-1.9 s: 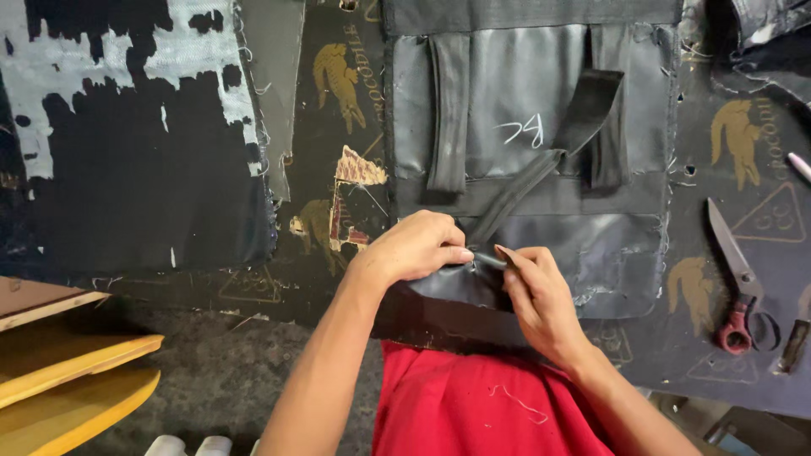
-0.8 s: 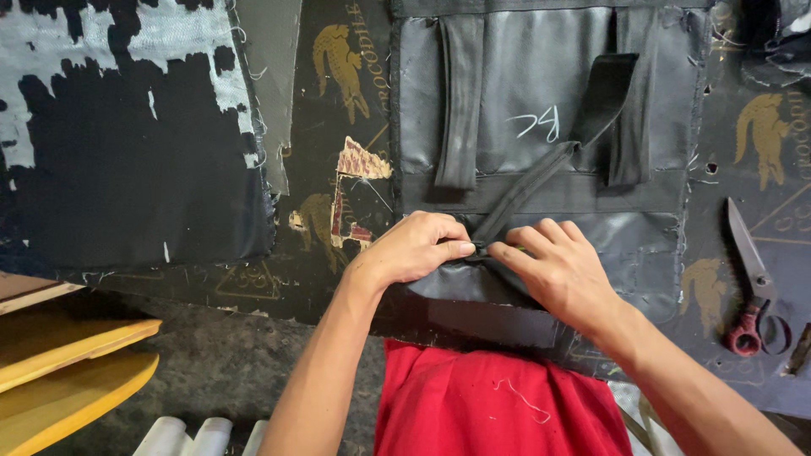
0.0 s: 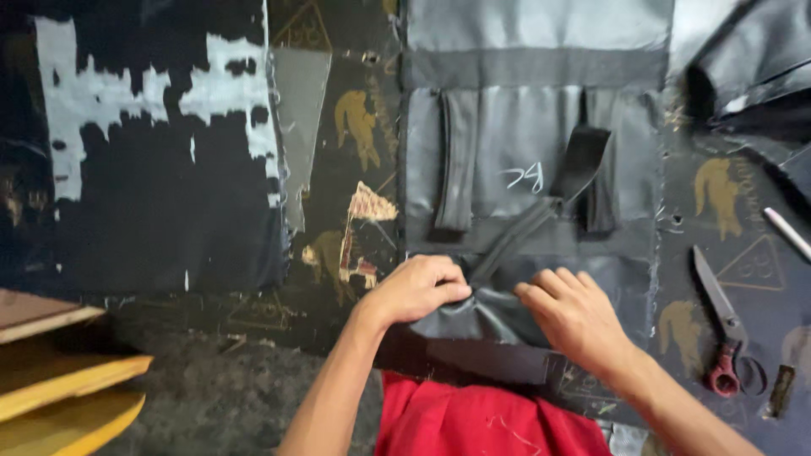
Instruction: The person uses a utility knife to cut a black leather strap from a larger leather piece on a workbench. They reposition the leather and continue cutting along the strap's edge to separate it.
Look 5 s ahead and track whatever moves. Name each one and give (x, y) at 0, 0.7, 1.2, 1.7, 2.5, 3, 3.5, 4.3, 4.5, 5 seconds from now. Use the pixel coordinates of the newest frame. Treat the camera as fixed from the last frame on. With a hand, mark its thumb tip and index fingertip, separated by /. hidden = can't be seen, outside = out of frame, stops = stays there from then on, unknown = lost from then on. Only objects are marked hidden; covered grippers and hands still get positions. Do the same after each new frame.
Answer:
black leather panel marked BC: (532, 171) (516, 176) (507, 174) (508, 172) (493, 142) (480, 139) (475, 133) (461, 133) stops
black leather strap: (547, 209) (514, 264) (527, 211) (526, 223) (395, 273) (386, 260) (371, 284) (358, 280) (356, 280) (351, 282)
yellow-green handled utility knife: (493, 300) (497, 309) (507, 283) (541, 294) (612, 167) (510, 276) (514, 264) (465, 296) (458, 299) (452, 295)
left hand: (466, 292)/(460, 291) (461, 286)/(442, 285) (451, 281)/(434, 272) (477, 279)/(466, 239) (456, 282)/(445, 264) (425, 272)/(430, 304) (474, 298)/(475, 267) (456, 275)/(458, 265) (452, 273)/(455, 265) (448, 273)/(450, 264)
right hand: (532, 310)/(517, 290) (508, 316)/(503, 302) (506, 288)/(505, 279) (544, 278)/(546, 276) (619, 126)/(619, 133) (505, 283)/(511, 271) (503, 272)/(522, 251) (457, 320)/(478, 286) (450, 323)/(470, 291) (445, 319)/(461, 288)

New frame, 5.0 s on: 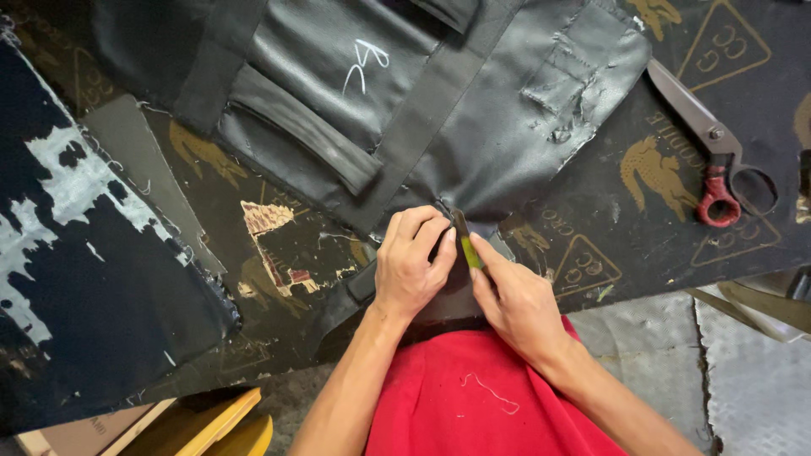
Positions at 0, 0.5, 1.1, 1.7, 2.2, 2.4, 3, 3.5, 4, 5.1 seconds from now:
black leather strap: (361, 286) (357, 287) (355, 287) (358, 287) (360, 290) (359, 290) (363, 287) (363, 301) stops
yellow-green handled utility knife: (469, 247) (468, 256) (461, 253) (473, 266) (466, 253) (467, 255) (522, 233) (488, 232) (488, 233) (461, 237)
left hand: (451, 230)/(447, 222) (446, 232)/(440, 224) (443, 235)/(434, 224) (444, 235)/(435, 224) (445, 238)/(437, 227) (447, 238)/(439, 228) (476, 236)/(437, 207) (455, 225)/(432, 214) (460, 234)/(429, 214) (448, 233)/(430, 212)
right hand: (473, 273)/(474, 236) (472, 287)/(474, 244) (464, 283)/(464, 241) (481, 295)/(476, 253) (476, 281)/(472, 242) (477, 283)/(472, 243) (535, 260)/(538, 222) (498, 259)/(502, 216) (495, 259)/(499, 216) (471, 277)/(462, 235)

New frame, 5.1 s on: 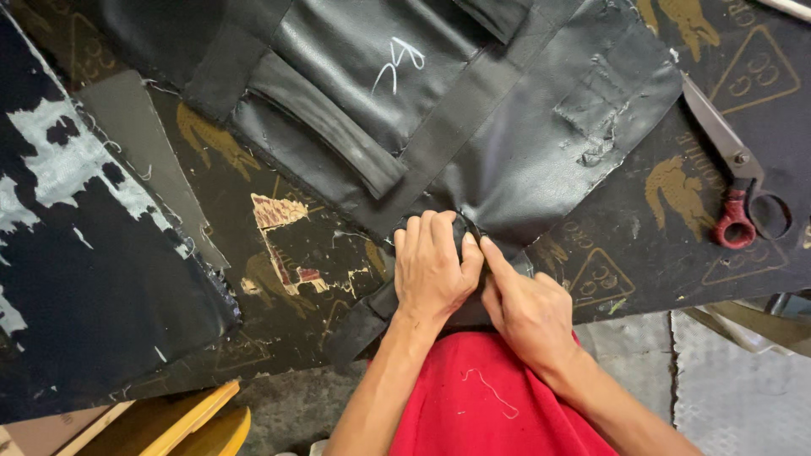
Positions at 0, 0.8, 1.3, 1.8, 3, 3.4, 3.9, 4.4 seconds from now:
yellow-green handled utility knife: (482, 241) (486, 247) (485, 240) (483, 235) (480, 233) (515, 244) (487, 239) (478, 227)
right hand: (489, 280)/(485, 240) (496, 294)/(493, 252) (501, 287)/(494, 242) (494, 282)/(490, 237) (494, 268)/(486, 223) (527, 273)/(527, 222) (505, 272)/(493, 227) (496, 264)/(483, 222)

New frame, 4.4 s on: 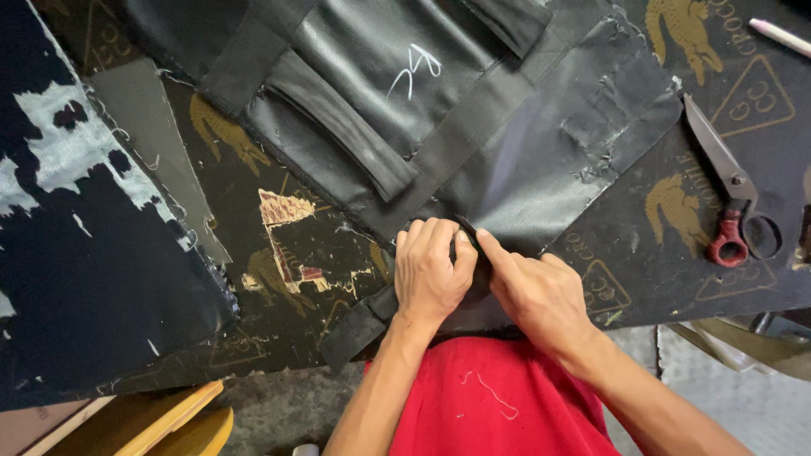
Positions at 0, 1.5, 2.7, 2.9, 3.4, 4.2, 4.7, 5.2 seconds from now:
black leather panel marked BC: (423, 86) (420, 84) (426, 85) (425, 85) (423, 97) (417, 103) (417, 103) (419, 94)
black leather strap: (381, 304) (381, 302) (380, 302) (379, 302) (361, 324) (345, 335) (346, 337) (362, 308)
yellow-green handled utility knife: (479, 238) (489, 248) (490, 249) (499, 259) (489, 235) (484, 265) (462, 264) (537, 240)
left hand: (464, 236)/(458, 238) (463, 240)/(459, 239) (459, 244)/(457, 242) (460, 243)/(458, 241) (459, 247)/(441, 252) (429, 266)/(427, 255) (431, 262)/(430, 253) (460, 230)/(445, 231)
right hand: (495, 274)/(484, 233) (507, 278)/(492, 235) (508, 275)/(492, 231) (519, 288)/(501, 242) (499, 250)/(488, 245) (498, 288)/(486, 253) (488, 299)/(469, 265) (549, 248)/(542, 239)

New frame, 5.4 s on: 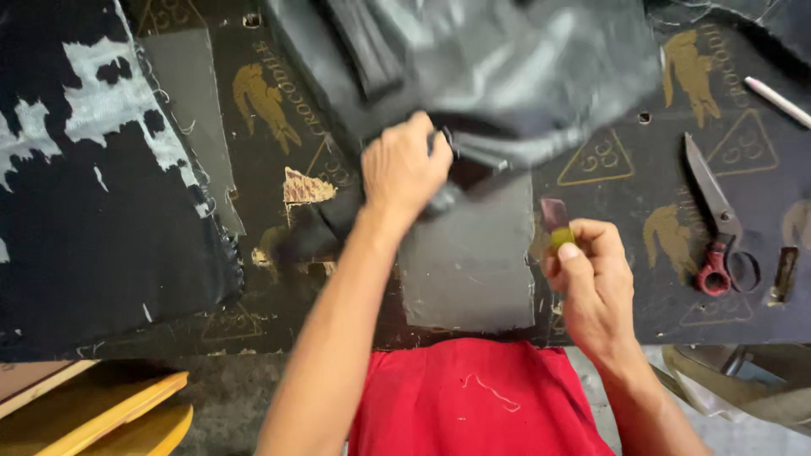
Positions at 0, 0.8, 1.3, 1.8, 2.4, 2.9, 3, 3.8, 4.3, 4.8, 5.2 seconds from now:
black leather panel marked BC: (463, 51) (458, 81) (458, 79) (458, 80) stops
black leather strap: (336, 218) (313, 263) (312, 263) (312, 261) (311, 264) (309, 266) (310, 264) (308, 267) (308, 268) (309, 268) (314, 268)
yellow-green handled utility knife: (560, 234) (451, 199) (452, 215) (446, 200) (442, 194) (457, 212) (448, 205) (440, 198) (447, 206) (435, 198) (457, 205)
left hand: (444, 138)/(429, 141) (430, 187)/(423, 188) (428, 187)/(423, 189) (426, 189)/(421, 191) (425, 189)/(421, 189) (425, 194)/(422, 193) (424, 192)/(421, 190) (420, 196)/(416, 196) stops
right hand: (569, 246)/(565, 235) (457, 212)/(451, 178) (459, 230)/(449, 198) (448, 213)/(442, 181) (447, 207)/(440, 176) (461, 224)/(456, 193) (452, 218)/(447, 185) (443, 212)/(437, 176) (451, 217)/(446, 184) (440, 212)/(433, 180) (462, 222)/(464, 185)

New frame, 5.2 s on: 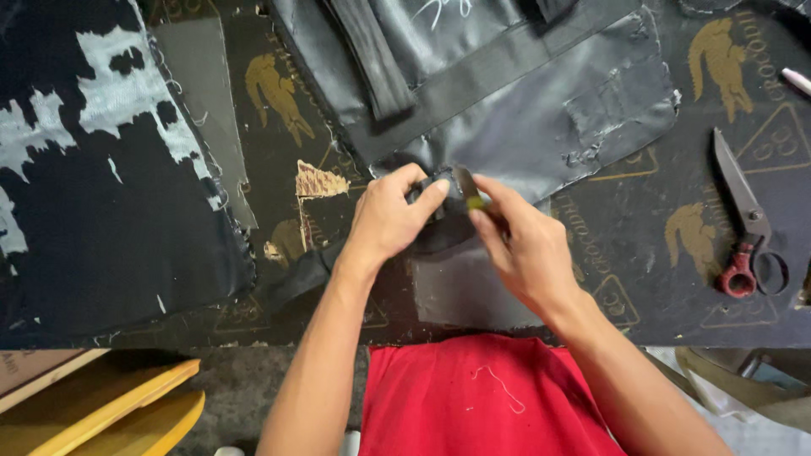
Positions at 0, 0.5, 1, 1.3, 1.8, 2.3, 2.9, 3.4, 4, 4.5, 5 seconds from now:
black leather strap: (326, 261) (323, 272) (322, 273) (322, 272) (323, 274) (324, 275) (311, 281) (308, 282) (308, 282) (308, 284) (316, 286)
yellow-green handled utility knife: (473, 199) (449, 203) (444, 202) (449, 209) (451, 215) (454, 232) (442, 223) (441, 231) (427, 210) (423, 207) (436, 186)
left hand: (438, 187)/(426, 192) (422, 198)/(417, 194) (422, 197)/(419, 189) (421, 198)/(418, 191) (419, 203)/(415, 197) (418, 204)/(414, 198) (409, 207)/(403, 208) (406, 208)/(402, 210) (404, 210)/(401, 212) (405, 211)/(400, 210) (408, 204)/(399, 206)
right hand: (477, 217)/(481, 178) (453, 217)/(449, 181) (448, 218)/(443, 182) (452, 222)/(446, 187) (453, 228)/(446, 192) (458, 246)/(446, 210) (445, 233)/(443, 199) (447, 246)/(433, 209) (432, 221)/(421, 187) (431, 219)/(417, 184) (436, 193)/(441, 190)

